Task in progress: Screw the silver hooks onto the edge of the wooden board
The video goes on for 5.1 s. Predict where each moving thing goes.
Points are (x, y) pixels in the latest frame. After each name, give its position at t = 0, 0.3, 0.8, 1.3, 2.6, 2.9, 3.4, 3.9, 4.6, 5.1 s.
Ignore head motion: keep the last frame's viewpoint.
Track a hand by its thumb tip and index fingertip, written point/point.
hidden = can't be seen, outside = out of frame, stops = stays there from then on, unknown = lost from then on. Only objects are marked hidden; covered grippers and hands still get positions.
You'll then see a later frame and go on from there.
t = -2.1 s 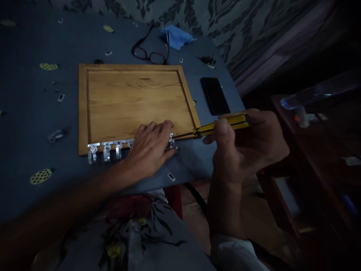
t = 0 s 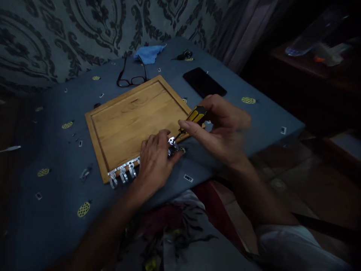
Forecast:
yellow and black screwdriver: (191, 122) (188, 126) (187, 126) (208, 123) (191, 128) (193, 128) (201, 124) (194, 126) (190, 129) (197, 126)
right hand: (171, 125)/(194, 126) (171, 135)/(177, 124) (165, 132)/(191, 131) (188, 118)/(206, 129) (174, 135)/(182, 132) (175, 127)/(193, 132) (187, 122)/(194, 128) (173, 132)/(185, 131) (175, 137)/(178, 132) (182, 128)/(194, 129)

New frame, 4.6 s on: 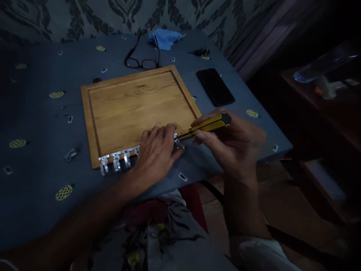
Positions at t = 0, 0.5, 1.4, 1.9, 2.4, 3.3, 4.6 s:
yellow and black screwdriver: (206, 126) (215, 124) (214, 129) (208, 127) (208, 130) stops
right hand: (187, 131)/(190, 127) (198, 123)/(208, 127) (196, 129)/(201, 126) (190, 133)/(191, 129) (185, 130)/(201, 138) (187, 127)/(198, 135) (194, 134)/(192, 124)

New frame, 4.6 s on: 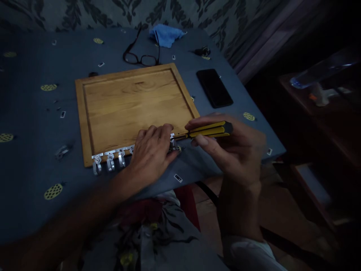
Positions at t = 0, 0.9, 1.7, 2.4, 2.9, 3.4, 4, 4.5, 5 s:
yellow and black screwdriver: (205, 132) (221, 129) (208, 128) (199, 126) (219, 129) (208, 129) (210, 128) stops
right hand: (191, 135)/(189, 125) (207, 126)/(212, 125) (193, 129)/(193, 116) (175, 123)/(194, 138) (203, 125)/(205, 126) (189, 128)/(192, 126) (189, 132)/(192, 126) (196, 128)/(198, 131) (194, 129)/(195, 129)

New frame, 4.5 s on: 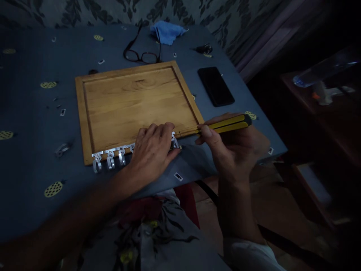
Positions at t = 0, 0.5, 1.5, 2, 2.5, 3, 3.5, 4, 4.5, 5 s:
yellow and black screwdriver: (215, 127) (213, 128) (206, 124) (223, 126) (217, 127) (211, 128) (219, 128) (214, 128) (208, 131) (207, 129)
right hand: (197, 126)/(199, 129) (195, 127)/(196, 127) (183, 128)/(190, 131) (204, 126)/(208, 123) unknown

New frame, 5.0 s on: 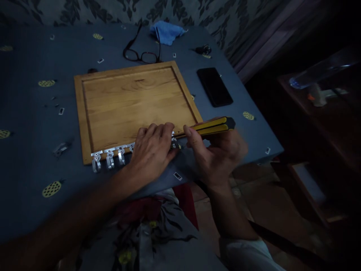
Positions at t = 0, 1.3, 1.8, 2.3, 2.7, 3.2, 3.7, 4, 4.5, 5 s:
yellow and black screwdriver: (206, 129) (208, 128) (208, 127) (201, 130) (201, 125) (230, 134) (219, 134) (215, 133) (206, 130) (221, 129)
left hand: (172, 146)/(172, 133) (173, 146)/(173, 132) (175, 147)/(172, 132) (175, 145)/(172, 133) (174, 145)/(172, 133) (174, 148)/(173, 132) (173, 149)/(172, 133) (172, 148)/(172, 133) (171, 147)/(173, 132) (229, 136)/(256, 127)
right hand: (182, 129)/(192, 134) (189, 130)/(190, 130) (202, 130)/(199, 118) (189, 131)/(189, 125) (187, 122)/(193, 129) (238, 126)/(231, 128) (220, 128)/(220, 128) (213, 127)/(214, 128) (195, 131)/(197, 123) (190, 128)/(193, 129)

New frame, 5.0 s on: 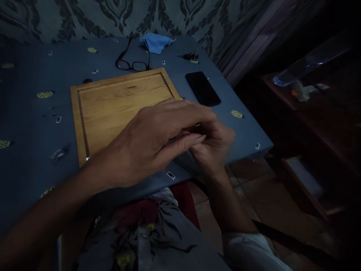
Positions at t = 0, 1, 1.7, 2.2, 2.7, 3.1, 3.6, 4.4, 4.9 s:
yellow and black screwdriver: (197, 126) (186, 122) (178, 119) (151, 109) (104, 121) (114, 132) (119, 120) (119, 117) (119, 117)
left hand: (201, 132)/(223, 122) (191, 115)/(190, 118) (182, 112)/(186, 114) (156, 80)/(154, 81) (94, 118)/(86, 112) (99, 135)/(98, 133) (104, 124)/(103, 125) (38, 119)/(52, 106) (39, 121)/(58, 114)
right hand: (174, 128)/(177, 129) (166, 150)/(167, 127) (171, 147)/(172, 125) (174, 144)/(173, 124) (181, 137)/(177, 127) (183, 133)/(180, 127) stops

